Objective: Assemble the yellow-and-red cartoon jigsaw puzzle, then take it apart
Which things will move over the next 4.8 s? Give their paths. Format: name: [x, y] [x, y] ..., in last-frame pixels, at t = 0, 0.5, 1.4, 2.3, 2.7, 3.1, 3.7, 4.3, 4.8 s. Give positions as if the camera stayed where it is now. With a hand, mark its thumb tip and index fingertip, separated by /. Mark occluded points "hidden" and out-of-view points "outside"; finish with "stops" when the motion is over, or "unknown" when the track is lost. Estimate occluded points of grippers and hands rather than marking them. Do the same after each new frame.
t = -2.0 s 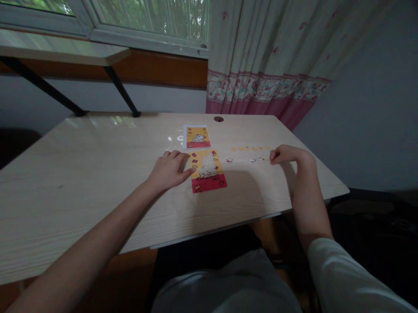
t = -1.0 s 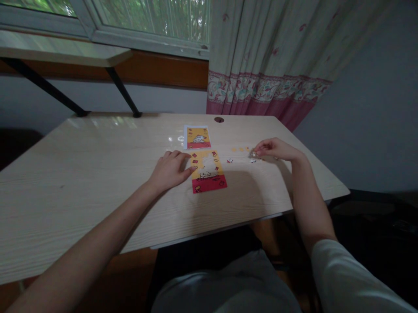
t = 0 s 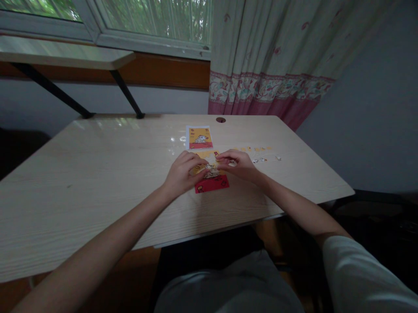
white jigsaw piece with black lines: [213, 166] [215, 169] [215, 175] stops
left hand: [208, 169]/[207, 165] [206, 171]/[208, 166] [201, 178]/[213, 176] [191, 169]/[196, 169] [191, 169]/[196, 170] [191, 168]/[195, 168] [188, 166]/[192, 165] stops
right hand: [217, 168]/[215, 160] [219, 172]/[218, 167] [220, 176]/[218, 172] [219, 175]/[217, 177] [218, 176]/[215, 178] [236, 156]/[233, 157] [280, 159]/[280, 158] [274, 158]/[274, 159] [267, 159]/[268, 159]

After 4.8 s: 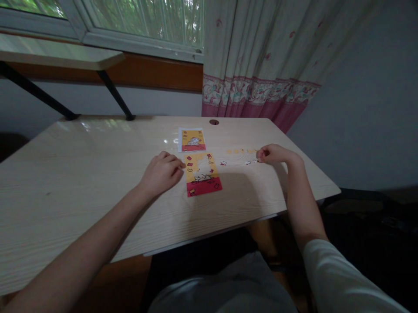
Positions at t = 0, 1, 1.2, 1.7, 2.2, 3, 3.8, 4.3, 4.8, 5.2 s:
white jigsaw piece with black lines: [249, 163] [247, 163] [247, 163] [226, 160] [205, 170] [201, 165] [199, 167] [201, 165] [205, 163] [202, 173]
left hand: [180, 169]/[184, 168] [181, 169]/[184, 169] [181, 170]/[184, 169] [191, 170]/[195, 170] [199, 173]/[201, 174] [194, 166]/[196, 168] [200, 168]/[197, 164] [199, 165]/[196, 166] [191, 164]/[195, 163] [186, 175]/[197, 174]
right hand: [259, 161]/[260, 161] [249, 165]/[246, 163] [248, 165]/[246, 163] [228, 162]/[229, 160] [205, 172]/[208, 168] [205, 166]/[206, 166] [204, 168]/[206, 167] [204, 169]/[204, 166] [208, 164]/[208, 164] [206, 174]/[206, 174]

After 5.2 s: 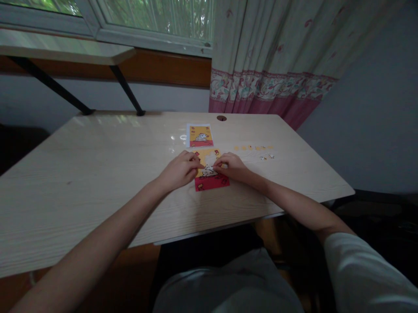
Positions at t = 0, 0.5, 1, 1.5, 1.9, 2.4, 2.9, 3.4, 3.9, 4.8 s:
white jigsaw piece with black marks: [264, 157] [264, 157] [264, 157] [264, 157] [264, 157] [264, 158] [263, 158] [247, 159] [213, 161] [209, 159]
left hand: [194, 170]/[205, 169] [195, 170]/[206, 171] [196, 169]/[206, 171] [199, 171]/[205, 171] [199, 172]/[207, 170] [187, 161]/[192, 157] [186, 161]/[190, 159] [189, 162]/[193, 160] [202, 163]/[204, 164] [201, 161]/[205, 162]
right hand: [213, 169]/[214, 169] [214, 168]/[214, 169] [215, 168]/[215, 168] [214, 173]/[215, 173] [214, 172]/[214, 173] [264, 159]/[264, 157] [266, 161]/[266, 160] [250, 161]/[251, 159] [216, 160]/[216, 158] [212, 160]/[213, 159]

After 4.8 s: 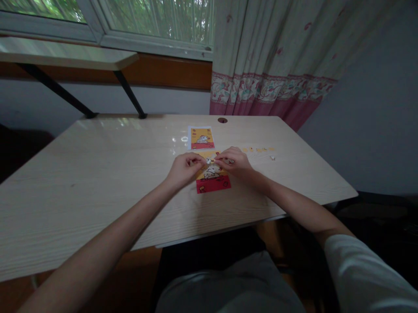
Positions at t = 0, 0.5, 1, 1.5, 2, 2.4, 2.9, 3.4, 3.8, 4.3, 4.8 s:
small white jigsaw piece: [273, 157] [273, 157] [273, 157] [273, 157] [273, 157] [273, 157] [273, 157] [273, 157] [273, 157] [271, 158] [244, 158]
left hand: [203, 163]/[206, 164] [200, 164]/[205, 164] [200, 168]/[206, 167] [200, 168]/[206, 167] [200, 168]/[206, 168] [199, 168]/[206, 167] [193, 165]/[197, 165] stops
right hand: [214, 162]/[215, 161] [220, 164]/[220, 164] [221, 165]/[221, 165] [221, 166]/[221, 166] [221, 167]/[219, 167] [221, 167]/[219, 167] [224, 166]/[222, 167] [223, 165]/[222, 167] [266, 149]/[267, 150] [270, 160]/[275, 161] [243, 158]/[247, 160]

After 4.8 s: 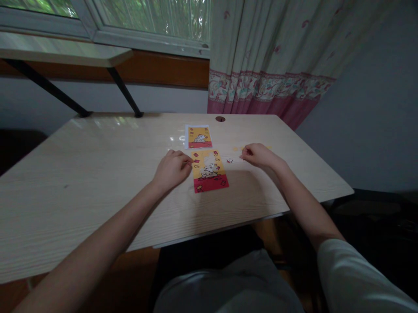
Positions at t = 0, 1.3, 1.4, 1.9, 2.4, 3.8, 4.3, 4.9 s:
white jigsaw piece with red spot: [229, 161] [227, 161] [224, 160] [206, 163] [206, 165] hidden [196, 165] [207, 163]
left hand: [189, 164]/[192, 164] [190, 164]/[193, 165] [190, 164]/[194, 165] [192, 168]/[200, 167] [192, 169]/[200, 168] unknown
right hand: [241, 157]/[244, 158] [229, 163]/[230, 162] [225, 161]/[225, 160] [207, 165]/[208, 164] [208, 166]/[208, 165] [214, 167]/[210, 166] [215, 166]/[212, 166] [220, 162]/[218, 161]

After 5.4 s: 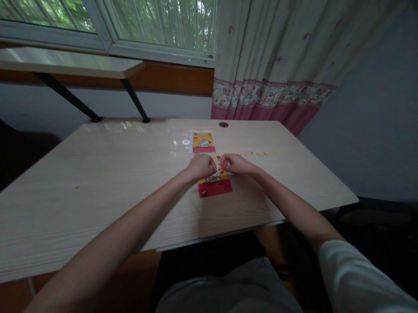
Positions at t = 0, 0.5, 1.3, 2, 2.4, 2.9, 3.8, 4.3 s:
white jigsaw piece with black marks: [221, 167] [222, 165] [235, 161] [235, 162] [235, 162] [235, 162] [234, 163] [231, 164]
white jigsaw piece with red spot: [215, 169] [217, 166] [200, 171] stops
left hand: [214, 171]/[214, 171] [214, 168]/[216, 165] [198, 170]/[197, 168] [198, 171]/[199, 172] [203, 174]/[204, 171] stops
right hand: [222, 168]/[222, 167] [223, 168]/[222, 166] [237, 159]/[239, 163] [243, 154]/[244, 157] [252, 162]/[250, 162] [243, 161]/[241, 163] [236, 163]/[235, 165] [234, 165]/[233, 167]

